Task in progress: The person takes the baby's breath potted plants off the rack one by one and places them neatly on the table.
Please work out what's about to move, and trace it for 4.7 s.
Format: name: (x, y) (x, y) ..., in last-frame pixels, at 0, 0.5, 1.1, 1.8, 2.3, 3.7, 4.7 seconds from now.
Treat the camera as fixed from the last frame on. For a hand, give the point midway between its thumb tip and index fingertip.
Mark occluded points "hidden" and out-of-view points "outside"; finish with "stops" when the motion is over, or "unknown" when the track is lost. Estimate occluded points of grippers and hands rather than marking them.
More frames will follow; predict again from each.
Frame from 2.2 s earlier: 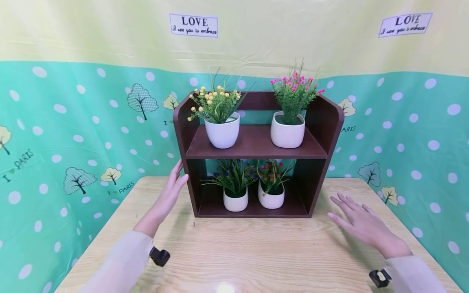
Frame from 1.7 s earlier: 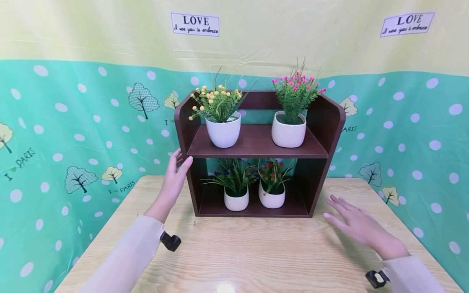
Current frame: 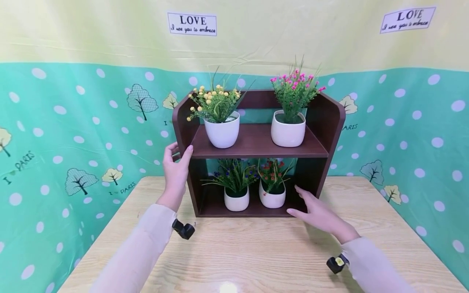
white pot with orange-red flowers: (273, 189) (273, 189) (272, 189) (272, 189) (271, 190) (280, 200) (303, 214)
right hand: (291, 199) (283, 192) (271, 186) (271, 186) (272, 187) (280, 200) (305, 221)

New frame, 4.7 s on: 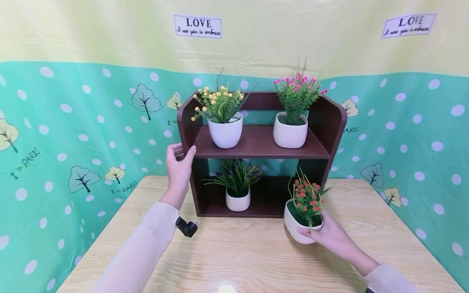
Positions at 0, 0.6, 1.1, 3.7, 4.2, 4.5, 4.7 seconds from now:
white pot with orange-red flowers: (304, 215) (324, 222) (341, 226) (358, 230) stops
right hand: (306, 221) (331, 229) (349, 231) (385, 219) (382, 199) (374, 192) (363, 187)

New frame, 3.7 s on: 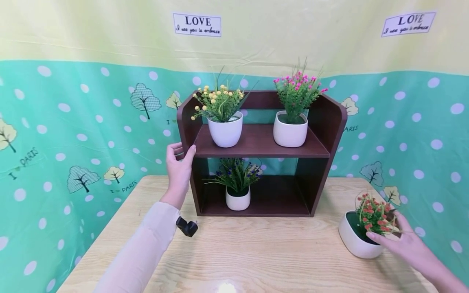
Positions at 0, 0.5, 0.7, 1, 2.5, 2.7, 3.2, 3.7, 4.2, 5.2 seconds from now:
right hand: (385, 218) (382, 198) (374, 191) (363, 185) (315, 146) (311, 140) (298, 124) (294, 116) (291, 117) (295, 123)

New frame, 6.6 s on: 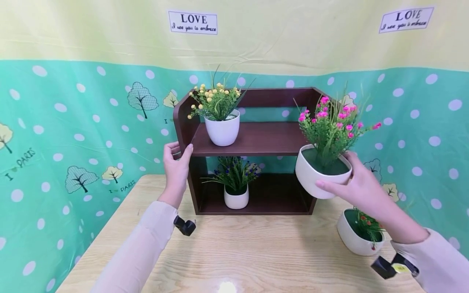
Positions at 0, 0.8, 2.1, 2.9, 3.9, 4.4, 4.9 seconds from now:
white pot with pink flowers: (328, 153) (326, 191) (314, 219) stops
right hand: (330, 164) (327, 204) (312, 227) (321, 223) (338, 178) (334, 149) (325, 140)

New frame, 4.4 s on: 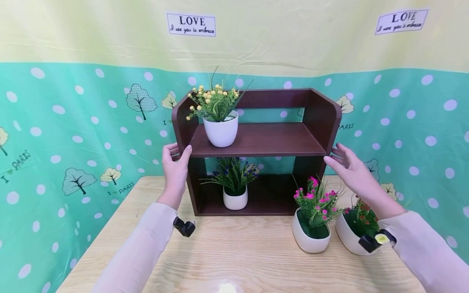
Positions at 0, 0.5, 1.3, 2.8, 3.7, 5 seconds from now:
white pot with yellow flowers: (219, 117) (219, 117) (219, 117) (219, 117) (220, 118) (223, 137)
left hand: (181, 145) (181, 145) (178, 145) (209, 117) (213, 118) (220, 143)
right hand: (332, 149) (323, 141) (325, 145) stops

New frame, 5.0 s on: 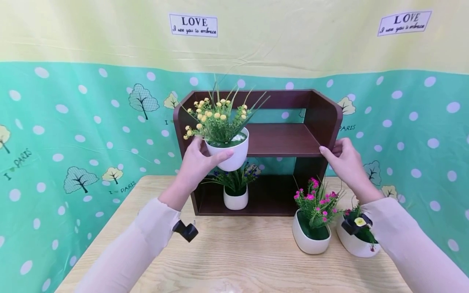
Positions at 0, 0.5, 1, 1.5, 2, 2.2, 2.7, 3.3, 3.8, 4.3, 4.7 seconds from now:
white pot with yellow flowers: (224, 137) (233, 162) (248, 191) (263, 215) (267, 227) stops
left hand: (220, 143) (227, 168) (243, 194) (254, 220) (262, 238) (264, 236) (260, 235) (244, 225) (233, 210) (224, 198) (232, 192)

